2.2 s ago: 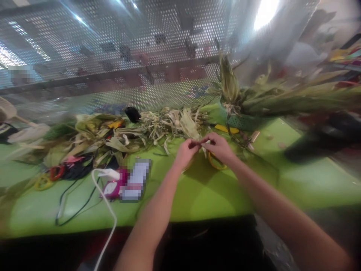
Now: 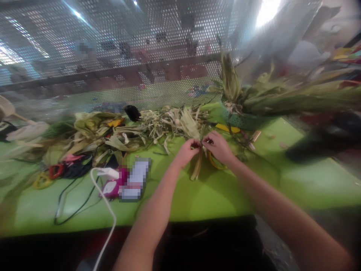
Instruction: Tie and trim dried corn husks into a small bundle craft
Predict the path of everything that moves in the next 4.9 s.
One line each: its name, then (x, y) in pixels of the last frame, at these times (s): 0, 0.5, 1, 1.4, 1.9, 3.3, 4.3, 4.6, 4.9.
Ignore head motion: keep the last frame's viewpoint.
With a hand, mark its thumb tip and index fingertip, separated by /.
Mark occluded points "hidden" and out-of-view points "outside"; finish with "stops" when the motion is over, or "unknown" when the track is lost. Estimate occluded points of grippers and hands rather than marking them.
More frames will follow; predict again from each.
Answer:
yellow-handled scissors: (215, 162) (215, 162) (215, 162) (215, 162) (215, 162) (215, 162) (219, 165) (226, 174) (225, 173)
tied corn husk bundle: (193, 131) (194, 130) (194, 131) (192, 130) (190, 130) (190, 131) (181, 134) (178, 135) (178, 135)
left hand: (194, 149)/(193, 146) (194, 146)/(193, 143) (187, 139)/(186, 140) (184, 137)/(181, 139) (186, 137)/(183, 139) (194, 141)/(192, 143) (183, 135)/(182, 139) (181, 134)/(180, 139) (180, 133)/(179, 139)
right hand: (196, 142)/(196, 144) (196, 143)/(197, 144) (196, 143)/(198, 144) (195, 141)/(200, 145) (195, 140)/(197, 144) (194, 142)/(199, 143) (222, 171)/(216, 158) (226, 179)/(218, 163) (220, 181)/(212, 162)

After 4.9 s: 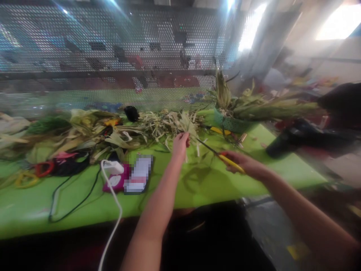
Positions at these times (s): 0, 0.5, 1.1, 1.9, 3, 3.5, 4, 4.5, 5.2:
yellow-handled scissors: (223, 158) (216, 157) (211, 153) (227, 160) (229, 151) stops
tied corn husk bundle: (189, 128) (187, 127) (187, 126) (184, 126) (184, 126) (184, 126) (184, 126) (193, 122) (192, 120)
pale corn husk strip: hidden hidden hidden (182, 146) (188, 140) (205, 128) (220, 116) (211, 124) (208, 132)
left hand: (181, 132)/(181, 137) (183, 131)/(181, 137) (185, 134)/(185, 137) (174, 128)/(174, 133) (176, 128)/(174, 130) (183, 131)/(181, 131) (179, 129)/(174, 125) (194, 138)/(196, 143) (187, 134)/(188, 139)
right hand: (218, 169)/(210, 156) (206, 165)/(202, 154) (201, 157)/(201, 147) (220, 162)/(218, 157) (202, 162)/(199, 162) (235, 156)/(229, 147) (205, 122)/(207, 126) (201, 127)/(202, 131) (197, 134)/(197, 138)

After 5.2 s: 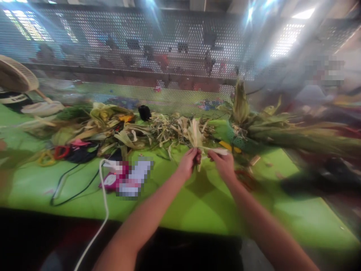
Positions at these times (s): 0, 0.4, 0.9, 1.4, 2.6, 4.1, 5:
pale corn husk strip: (215, 151) (217, 143) (215, 141) (218, 147) (208, 161) (218, 146) (217, 149)
left hand: (191, 148)/(192, 153) (197, 152)/(199, 158) (200, 155)/(201, 162) (197, 152)/(198, 159) (192, 150)/(193, 154) (197, 153)/(200, 156) (200, 156)/(202, 159)
right hand: (201, 151)/(202, 154) (210, 147)/(206, 151) (212, 145)/(211, 143) (212, 150)/(215, 147) (197, 161)/(194, 153) (208, 149)/(212, 151) (216, 146)/(217, 146)

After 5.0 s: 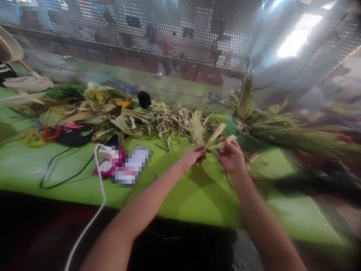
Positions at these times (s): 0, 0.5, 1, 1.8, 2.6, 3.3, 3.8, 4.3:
pale corn husk strip: (219, 144) (219, 141) (217, 140) (207, 157) (216, 135) (223, 139) (211, 139) (217, 140)
left hand: (201, 150)/(202, 153) (200, 151)/(202, 153) (199, 147)/(199, 150) (193, 144)/(191, 146) (199, 154)/(200, 153) (200, 153)/(201, 156) (196, 154)/(195, 155) (198, 149)/(196, 157)
right hand: (218, 141)/(219, 141) (214, 142)/(216, 141) (204, 147)/(207, 144) (196, 154)/(191, 153) (201, 148)/(202, 149) (207, 143)/(206, 141) (192, 156)/(187, 156) (204, 146)/(204, 145)

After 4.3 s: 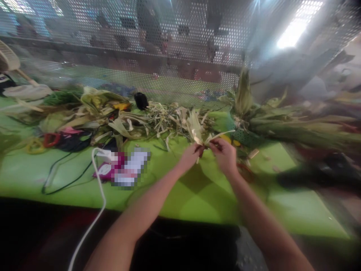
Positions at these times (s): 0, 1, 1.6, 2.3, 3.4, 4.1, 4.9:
pale corn husk strip: (215, 137) (211, 140) (208, 162) (219, 146) (196, 160) (212, 141) (214, 141)
left hand: (197, 147)/(194, 156) (195, 142)/(194, 148) (198, 147)/(195, 153) (201, 153)/(202, 157) (192, 141)/(194, 143) (195, 142)/(199, 144) (196, 145)/(198, 149)
right hand: (202, 144)/(202, 143) (200, 147)/(196, 144) (201, 146)/(199, 147) (201, 146)/(203, 146) (191, 157)/(186, 154) (200, 146)/(201, 146) (201, 145)/(202, 144)

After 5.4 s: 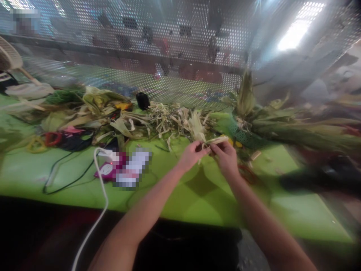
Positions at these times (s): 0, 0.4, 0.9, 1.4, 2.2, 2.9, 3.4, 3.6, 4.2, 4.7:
pale corn husk strip: (216, 140) (209, 136) (210, 141) (216, 140) (215, 141) (210, 142) (209, 140) (207, 141) (213, 141) (215, 143)
left hand: (202, 149)/(202, 148) (194, 143)/(193, 146) (195, 148)/(195, 148) (199, 150)/(200, 148) (201, 149)/(201, 148) (193, 143)/(192, 145) (195, 149)/(197, 149) (197, 150)/(200, 150) (200, 149)/(201, 152) (199, 151)/(199, 154)
right hand: (203, 144)/(205, 145) (200, 149)/(200, 145) (201, 151)/(195, 149) (203, 146)/(202, 146) (201, 145)/(203, 149) (198, 147)/(196, 144) (199, 150)/(197, 149) (201, 148)/(200, 148) (202, 145)/(206, 148) (212, 141)/(212, 141)

